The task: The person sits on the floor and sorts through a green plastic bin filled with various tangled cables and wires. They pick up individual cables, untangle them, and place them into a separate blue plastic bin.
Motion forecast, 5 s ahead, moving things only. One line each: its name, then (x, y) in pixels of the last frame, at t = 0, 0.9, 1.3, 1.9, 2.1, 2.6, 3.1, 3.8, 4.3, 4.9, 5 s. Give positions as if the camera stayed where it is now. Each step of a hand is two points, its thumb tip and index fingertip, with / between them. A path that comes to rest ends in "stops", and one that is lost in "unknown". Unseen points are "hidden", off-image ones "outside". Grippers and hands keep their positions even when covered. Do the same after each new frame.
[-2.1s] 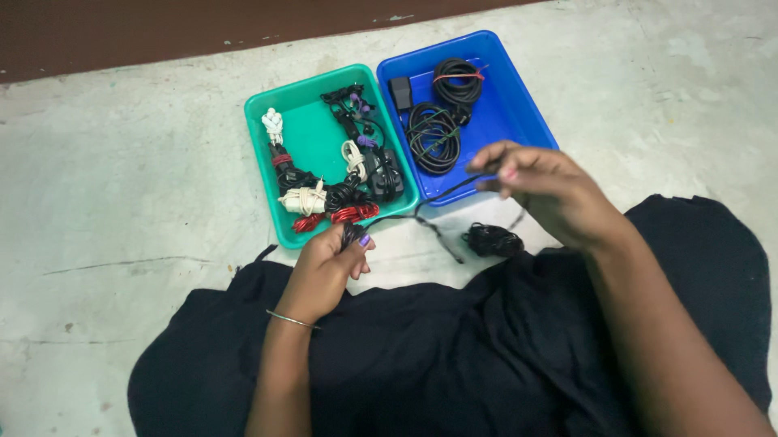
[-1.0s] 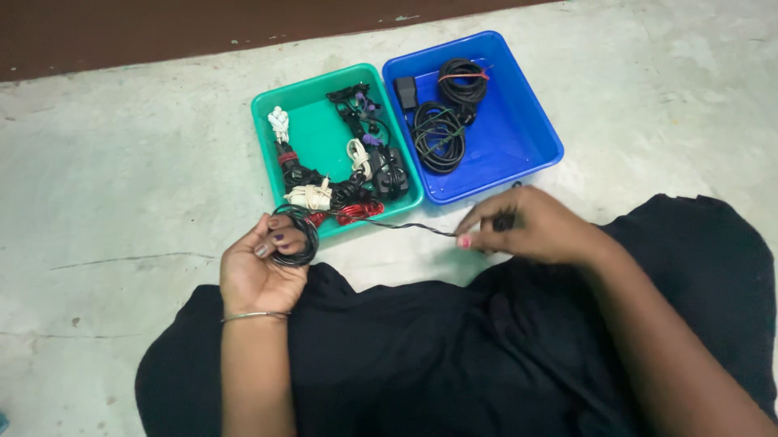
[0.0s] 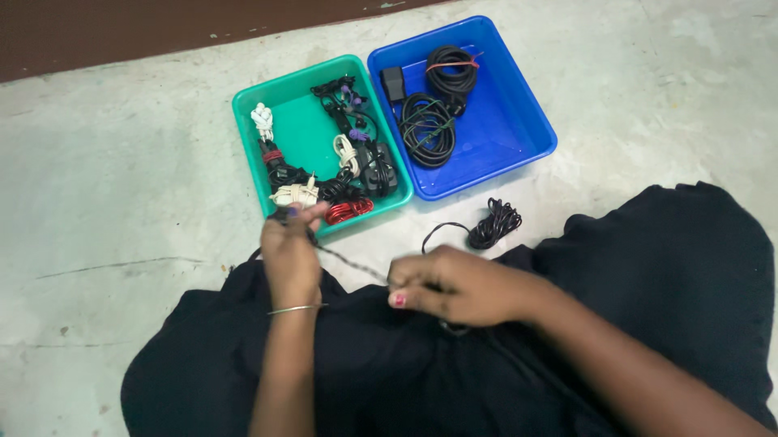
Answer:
thin black cable: (295, 222) (344, 223) (321, 232) (255, 215) (259, 205) (360, 217) (362, 228) (300, 224) (368, 227) (396, 242) (400, 243)
left hand: (291, 207)/(311, 210) (354, 228)/(352, 241) (285, 214)/(299, 235) (216, 201)/(229, 184) (271, 194)/(271, 184) (400, 236)/(368, 235) (368, 226)/(376, 250) (256, 207)/(282, 202) (350, 218)/(382, 219) (381, 233)/(414, 246) (384, 234)/(416, 250)
right hand: (396, 300)/(410, 303) (507, 127)/(488, 175) (520, 141)/(521, 122) (402, 279)/(402, 280) (398, 298)/(402, 296) (437, 259)/(453, 248) (517, 177)/(524, 162) (412, 303)/(401, 300) (410, 257)/(408, 256) (414, 215)/(414, 214) (414, 216)/(414, 214)

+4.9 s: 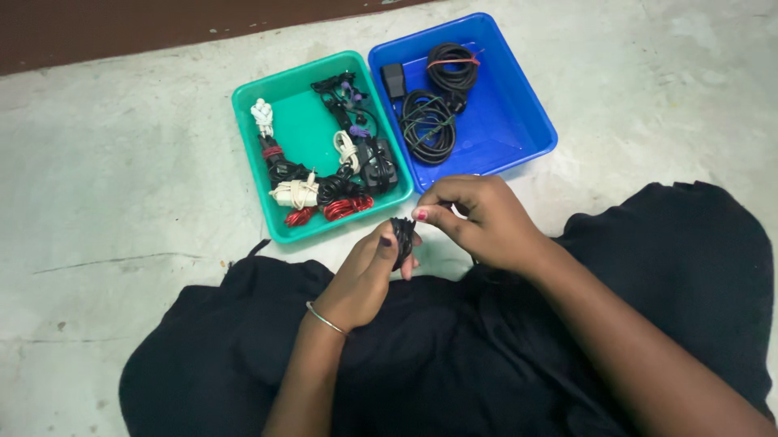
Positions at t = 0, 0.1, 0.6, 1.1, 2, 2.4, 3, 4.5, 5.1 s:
thin black cable: (402, 239) (406, 241) (352, 218) (319, 207) (368, 218) (394, 235) (365, 227) (406, 259) (367, 216)
left hand: (388, 230)/(419, 244) (391, 231)/(421, 247) (251, 213)/(361, 210) (305, 204)/(330, 192) (390, 234)/(372, 231) (413, 248)/(393, 250) (335, 202)/(371, 226) (394, 269)/(409, 277) (380, 237)/(381, 207)
right hand: (420, 212)/(420, 212) (420, 213)/(420, 211) (401, 232)/(402, 250) (402, 314)/(414, 293) (498, 225)/(486, 214) (495, 158)/(487, 148) (466, 190)/(462, 187) (472, 161)/(472, 155) (408, 267)/(402, 265)

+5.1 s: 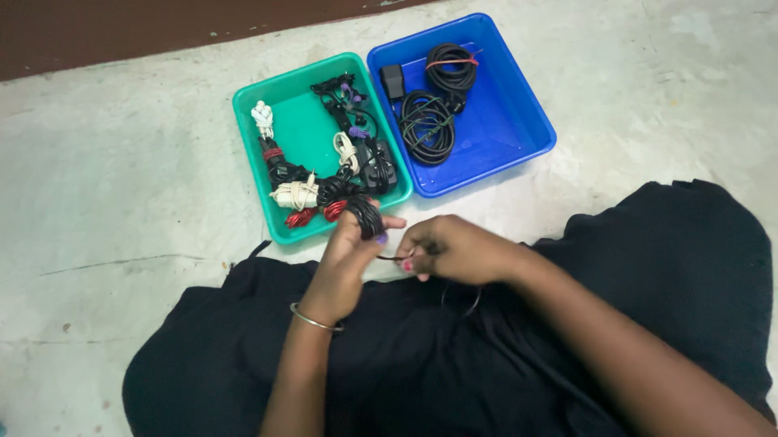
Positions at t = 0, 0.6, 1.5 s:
thin black cable: (366, 218) (386, 239) (355, 232)
left hand: (380, 239)/(380, 209) (406, 260)/(390, 244) (325, 209)/(351, 205)
right hand: (408, 269)/(402, 267) (448, 171)/(445, 157) (389, 260)/(390, 268)

